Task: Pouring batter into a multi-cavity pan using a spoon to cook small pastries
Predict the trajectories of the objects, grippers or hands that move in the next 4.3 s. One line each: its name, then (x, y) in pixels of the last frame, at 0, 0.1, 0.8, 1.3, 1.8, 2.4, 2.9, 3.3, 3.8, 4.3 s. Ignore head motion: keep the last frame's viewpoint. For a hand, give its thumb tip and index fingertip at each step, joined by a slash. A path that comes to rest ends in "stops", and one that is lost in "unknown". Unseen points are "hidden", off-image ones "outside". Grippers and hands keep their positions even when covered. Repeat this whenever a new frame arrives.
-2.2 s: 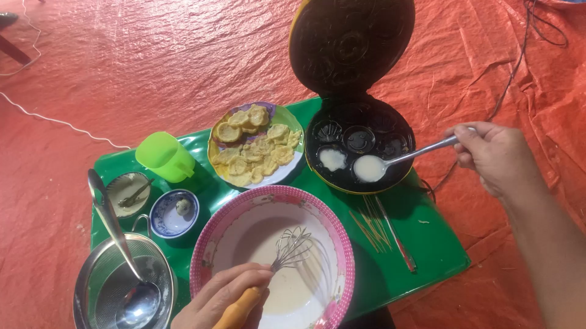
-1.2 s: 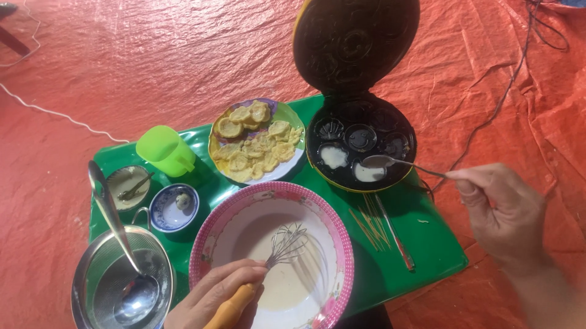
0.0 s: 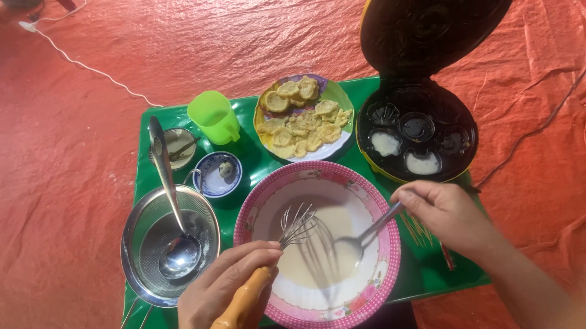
small metal spoon: (375, 228) (375, 231) (404, 206) (421, 198) (431, 164) (442, 101) (442, 85) (434, 99) (406, 161) (373, 208)
wire whisk with wooden handle: (278, 248) (280, 248) (309, 246) (335, 242) (332, 232) (326, 224) (322, 225) (318, 229) (291, 231) (289, 244)
left hand: (275, 277)/(281, 255) (276, 284)/(283, 255) (305, 271)/(310, 255) (332, 263)/(336, 250) (329, 258)/(338, 241) (327, 251)/(334, 233) (321, 252)/(327, 232) (315, 254)/(320, 235) (291, 263)/(296, 244) (284, 276)/(294, 257)
right hand: (402, 197)/(389, 205) (400, 199)/(388, 209) (453, 174)/(432, 184) (474, 166)/(452, 174) (490, 131)/(472, 138) (497, 76)/(484, 81) (494, 69)/(478, 73) (461, 111)/(453, 105) (483, 132)/(468, 138) (404, 183)/(394, 188)

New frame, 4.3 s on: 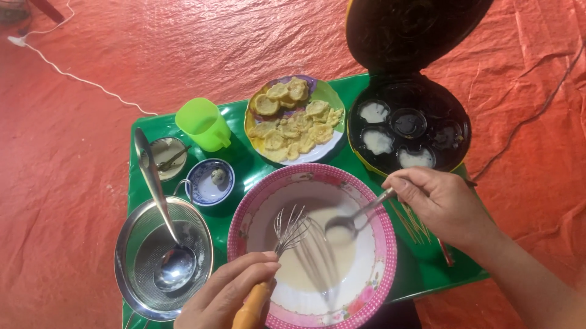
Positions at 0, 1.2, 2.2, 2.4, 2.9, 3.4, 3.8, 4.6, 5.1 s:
small metal spoon: (364, 209) (406, 207) (442, 151) (459, 123) (471, 94) (465, 114) (481, 121) (369, 207) (376, 234)
wire whisk with wooden handle: (276, 254) (320, 254) (323, 241) (322, 240) (316, 242) (307, 249) (295, 255) (278, 261) (284, 265)
left hand: (272, 287)/(281, 267) (314, 278)/(323, 260) (321, 263)/(327, 249) (320, 257)/(322, 249) (314, 258)/(316, 247) (304, 266)/(306, 255) (292, 282)/(297, 265) (276, 294)/(281, 271) (282, 303)/(284, 275)
right hand: (395, 182)/(385, 187) (455, 172)/(434, 184) (507, 118)/(487, 124) (526, 94)/(509, 102) (538, 72)/(519, 79) (503, 135)/(489, 128) (580, 105)/(561, 113) (401, 184)/(391, 186) (410, 197)/(396, 210)

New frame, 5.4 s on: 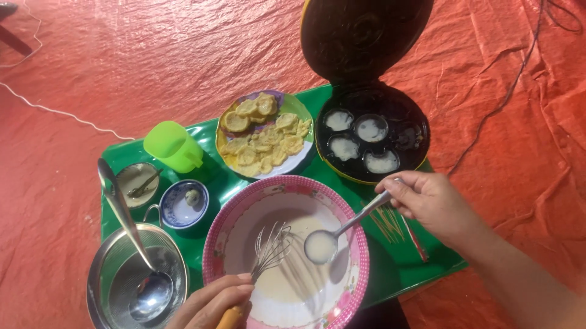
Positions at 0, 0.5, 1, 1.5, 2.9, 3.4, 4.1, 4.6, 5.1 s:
small metal spoon: (353, 220) (394, 155) (421, 105) (427, 92) (314, 200) (304, 242) (332, 243) (331, 216) (336, 254)
wire whisk with wooden handle: (253, 276) (275, 266) (274, 262) (271, 264) (232, 293) (219, 300) (246, 315) (241, 313) (232, 301)
left hand: (252, 308)/(251, 284) (273, 292)/(276, 275) (270, 281)/(271, 267) (269, 280)/(268, 269) outside/(234, 309) outside/(222, 312) outside/(249, 328) outside/(243, 322) outside/(236, 313)
right hand: (387, 184)/(374, 193) (448, 120)/(433, 127) (477, 75)/(461, 82) (479, 69)/(466, 77) (343, 194)/(336, 188) (327, 226)/(321, 221) (354, 210)/(349, 215) (356, 193)/(349, 192) (361, 213)/(352, 225)

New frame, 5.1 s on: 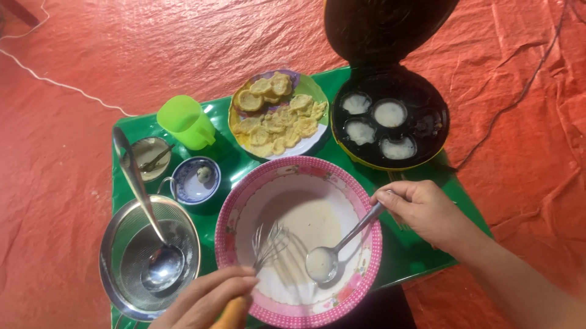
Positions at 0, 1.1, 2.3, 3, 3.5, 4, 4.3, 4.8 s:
small metal spoon: (352, 234) (343, 186) (410, 167) (483, 107) (498, 95) (485, 110) (424, 153) (334, 181)
wire whisk with wooden handle: (255, 269) (249, 259) (269, 257) (268, 255) (268, 256) (267, 258) (257, 266) (256, 271)
left hand: (250, 303)/(260, 280) outside/(249, 266) (263, 285)/(266, 262) (262, 276)/(260, 259) (259, 267)/(258, 259) (260, 282)/(261, 265) (249, 319)/(256, 274) (260, 325)/(259, 278)
right hand: (380, 194)/(369, 206) (363, 153)/(356, 161) (467, 125)/(449, 135) (556, 73)/(535, 84) (569, 73)/(551, 78) (537, 116)/(526, 115) (513, 122)/(493, 126) (362, 166)/(354, 168)

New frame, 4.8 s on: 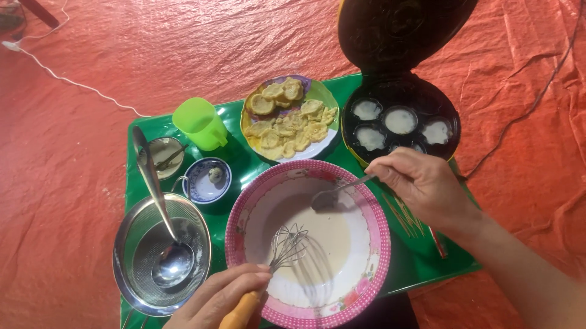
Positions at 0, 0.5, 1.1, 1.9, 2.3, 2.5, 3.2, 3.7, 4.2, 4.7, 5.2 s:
small metal spoon: (348, 185) (357, 234) (383, 208) (453, 122) (454, 85) (451, 77) (460, 69) (436, 61) (448, 68) (405, 133) (349, 180)
wire whisk with wooden handle: (271, 269) (270, 270) (280, 267) (289, 257) (286, 254) (284, 254) (282, 255) (282, 256) (285, 255) (273, 252) (278, 257)
left hand: (274, 322)/(274, 276) (265, 307)/(266, 278) (277, 296)/(279, 270) (288, 272)/(289, 262) (285, 269)/(282, 261) (285, 268)/(282, 261) (283, 273)/(278, 261) (279, 273)/(278, 262) (280, 272)/(282, 260) (264, 293)/(272, 260) (272, 290)/(280, 262)
right hand: (376, 170)/(367, 172) (375, 190)/(370, 204) (420, 168)/(406, 182) (513, 88)/(501, 96) (521, 54)/(503, 64) (512, 53)/(496, 56) (524, 44)/(501, 49) (481, 38)/(468, 49) (475, 64)/(471, 62) (472, 97)/(458, 104) (376, 169)/(368, 167)

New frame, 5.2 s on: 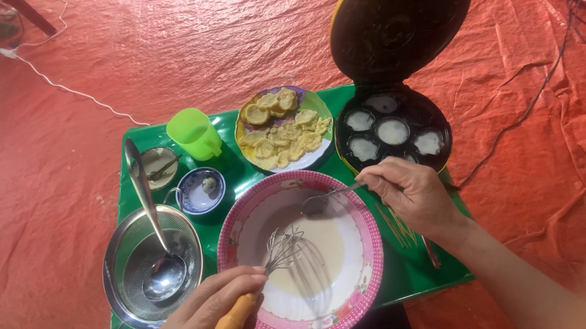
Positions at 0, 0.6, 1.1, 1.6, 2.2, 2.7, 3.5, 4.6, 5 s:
small metal spoon: (339, 191) (351, 230) (375, 209) (447, 135) (475, 92) (472, 95) (338, 194) (377, 213) (428, 136)
wire whisk with wooden handle: (266, 271) (272, 267) (280, 267) (284, 265) (278, 266) (278, 266) (267, 272) stops
left hand: (260, 304)/(268, 276) (265, 297)/(271, 273) (279, 302)/(280, 271) (278, 283)/(283, 269) (274, 283)/(275, 271) (271, 285)/(274, 272) (259, 306)/(266, 280) (268, 303)/(267, 277) (267, 294)/(267, 278)
right hand: (365, 181)/(358, 179) (371, 187)/(366, 204) (409, 169)/(397, 179) (510, 107)/(496, 114) (541, 69)/(520, 74) (511, 93)/(505, 90) (370, 190)/(360, 187) (420, 178)/(405, 187) (488, 108)/(472, 118)

